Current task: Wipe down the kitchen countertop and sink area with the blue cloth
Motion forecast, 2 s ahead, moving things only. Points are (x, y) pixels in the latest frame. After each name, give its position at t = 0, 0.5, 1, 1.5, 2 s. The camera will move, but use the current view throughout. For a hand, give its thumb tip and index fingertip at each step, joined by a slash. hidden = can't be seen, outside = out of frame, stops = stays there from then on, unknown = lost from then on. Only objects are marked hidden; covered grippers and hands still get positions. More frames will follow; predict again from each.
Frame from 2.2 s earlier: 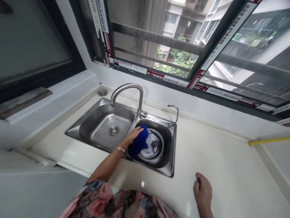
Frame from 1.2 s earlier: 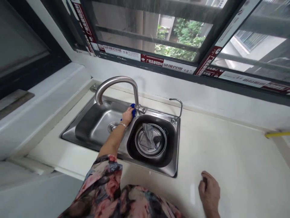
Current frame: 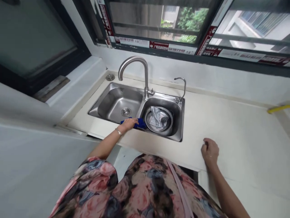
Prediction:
blue cloth: (138, 124) (144, 127) (172, 135) (181, 115) (196, 120)
left hand: (133, 124)/(138, 124) (147, 129)/(151, 130) (177, 134)/(179, 136) (181, 110)/(184, 107) (186, 112)/(182, 109)
right hand: (205, 145)/(203, 140) (205, 144)/(203, 139) (205, 144)/(203, 139) (205, 144)/(202, 138) (211, 145)/(210, 140)

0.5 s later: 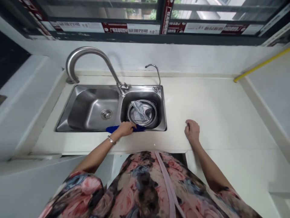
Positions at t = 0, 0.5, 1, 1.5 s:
blue cloth: (127, 128) (157, 127) (162, 106) (175, 107)
left hand: (131, 129)/(136, 128) (162, 125)/(164, 126) (161, 100)/(163, 97) (164, 102)/(162, 99)

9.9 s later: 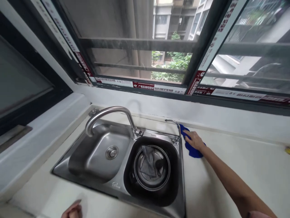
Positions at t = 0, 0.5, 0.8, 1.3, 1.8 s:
blue cloth: (191, 144) (214, 190) outside (213, 217) (213, 216)
right hand: (185, 136)/(182, 131) (210, 180)/(208, 169) (211, 207)/(208, 191) (210, 204)/(209, 192) (211, 205)/(211, 190)

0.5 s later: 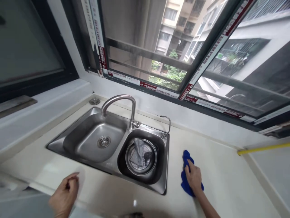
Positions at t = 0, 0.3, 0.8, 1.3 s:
blue cloth: (188, 174) (186, 194) stops
right hand: (187, 166)/(186, 160) (185, 185)/(184, 175) stops

